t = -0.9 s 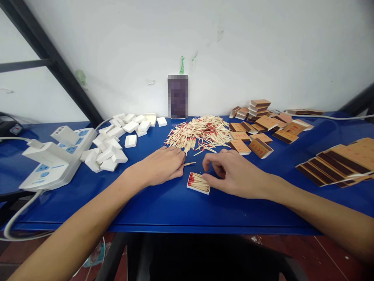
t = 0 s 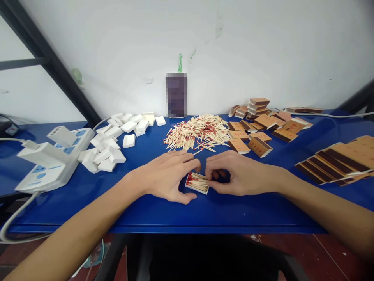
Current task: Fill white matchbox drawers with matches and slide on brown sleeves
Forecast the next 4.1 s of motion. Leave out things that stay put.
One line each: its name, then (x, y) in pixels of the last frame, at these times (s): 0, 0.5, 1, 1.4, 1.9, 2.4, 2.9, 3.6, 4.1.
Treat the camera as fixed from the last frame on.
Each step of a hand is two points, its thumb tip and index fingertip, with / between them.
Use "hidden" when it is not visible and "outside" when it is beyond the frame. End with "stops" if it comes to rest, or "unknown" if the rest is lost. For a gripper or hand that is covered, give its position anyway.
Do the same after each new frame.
left hand: (194, 196)/(195, 174) (198, 190)/(190, 178) (193, 178)/(186, 177) (201, 183)/(187, 178) (193, 182)/(190, 180) (191, 177)/(189, 179) (195, 194)/(189, 180) (197, 194)/(186, 178) (199, 195)/(189, 176)
right hand: (212, 184)/(215, 186) (204, 177)/(208, 180) (206, 179)/(209, 180) (202, 179)/(204, 180) (201, 179)/(205, 181) (201, 183)/(203, 181) (203, 184)/(205, 182) (198, 175)/(204, 177) (197, 175)/(204, 174)

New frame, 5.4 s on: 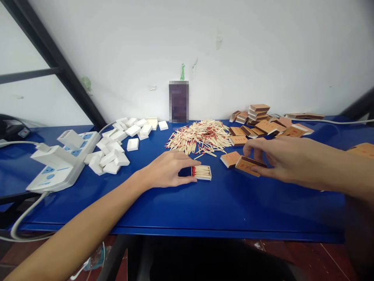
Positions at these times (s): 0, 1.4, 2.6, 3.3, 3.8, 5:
white matchbox drawer with matches: (202, 173) (200, 170) (200, 172) (201, 168) (197, 166) (196, 165)
brown matchbox sleeve: hidden (219, 171) (218, 172) (218, 169) (210, 166) (209, 165)
left hand: (197, 179)/(200, 166) (196, 176)/(196, 170) (196, 178)/(202, 173) (197, 175)/(205, 171) (203, 162)/(204, 149) (200, 166)/(199, 156)

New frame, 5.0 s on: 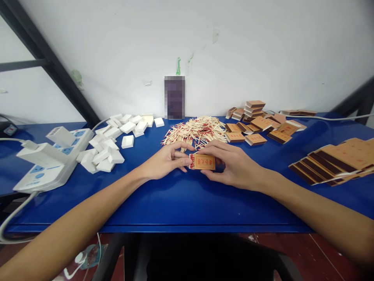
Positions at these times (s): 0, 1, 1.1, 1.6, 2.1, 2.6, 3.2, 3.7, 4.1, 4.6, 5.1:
brown matchbox sleeve: (205, 162) outside (329, 182) (312, 178) (298, 174) stops
brown matchbox sleeve: hidden (233, 150) (233, 150) (233, 150) (209, 170) (212, 171) hidden hidden hidden hidden hidden
empty white matchbox drawer: (127, 141) (127, 141) (127, 141) (127, 141) hidden hidden (197, 184) (193, 184) stops
left hand: (196, 163)/(195, 153) (200, 162)/(199, 164) (203, 167)/(206, 163) (222, 172)/(232, 155) (144, 141)/(142, 133) (147, 159)/(148, 164) (203, 174)/(205, 176) (172, 147)/(166, 154) (178, 152)/(169, 161) (185, 157)/(189, 153) (186, 161)/(190, 156)
right hand: (204, 169)/(199, 159) outside (328, 188)/(328, 170) (266, 160)/(267, 160) (206, 176)/(202, 167) (207, 178)/(205, 170) (213, 148)/(209, 146) (189, 148)/(184, 147) (193, 155)/(190, 155) (202, 163)/(197, 164) (194, 159)/(196, 159)

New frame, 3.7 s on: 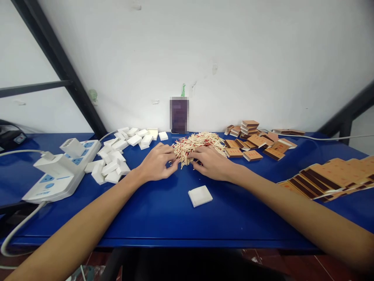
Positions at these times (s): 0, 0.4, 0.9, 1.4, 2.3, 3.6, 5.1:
small bunch of red-tipped matches: hidden hidden (196, 169) (198, 170) (200, 180) (196, 174) (195, 185)
left hand: (178, 160)/(172, 167) (184, 165)/(175, 174) (190, 171)/(193, 166) (191, 174)/(194, 169) (197, 181)/(194, 178) (193, 176)/(190, 175) (196, 180)/(193, 180)
right hand: (193, 162)/(188, 160) (197, 169)/(194, 168) (206, 177)/(201, 178) (198, 172)/(200, 172) (211, 167)/(208, 169) (205, 177)/(203, 179) (200, 185)/(198, 189)

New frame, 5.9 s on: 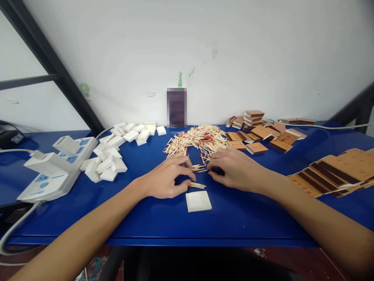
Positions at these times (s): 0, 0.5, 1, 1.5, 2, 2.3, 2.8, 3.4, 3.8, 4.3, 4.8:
left hand: (190, 181)/(196, 183) (189, 172)/(193, 173) (189, 173)/(193, 174) (182, 170)/(196, 171) (182, 170)/(192, 172) (182, 171)/(192, 173) (183, 171)/(192, 173) (182, 170)/(191, 173) (182, 171)/(191, 174) (182, 173)/(194, 177) (183, 176)/(195, 177)
right hand: (211, 171)/(211, 173) (217, 166)/(212, 168) (208, 171)/(204, 172) (205, 171)/(199, 170) (202, 173)/(199, 174) (204, 173)/(203, 176) (204, 173)/(203, 175) (201, 174)/(195, 173) (201, 174)/(192, 172) (204, 175)/(202, 175) (206, 177)/(205, 181)

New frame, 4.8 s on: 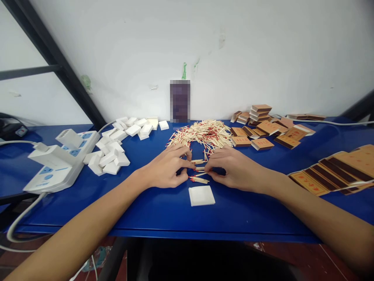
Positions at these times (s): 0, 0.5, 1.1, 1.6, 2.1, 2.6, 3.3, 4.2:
left hand: (186, 171)/(198, 172) (189, 174)/(195, 172) (191, 177)/(193, 173) (187, 163)/(192, 162) (186, 161)/(190, 162) (186, 162)/(191, 164) (186, 161)/(191, 163) (187, 165)/(193, 165)
right hand: (209, 172)/(208, 176) (203, 172)/(203, 175) (202, 177)/(201, 180) (204, 163)/(197, 164) (203, 164)/(199, 166) (206, 165)/(198, 166) (205, 165)/(198, 167) (204, 164)/(201, 166)

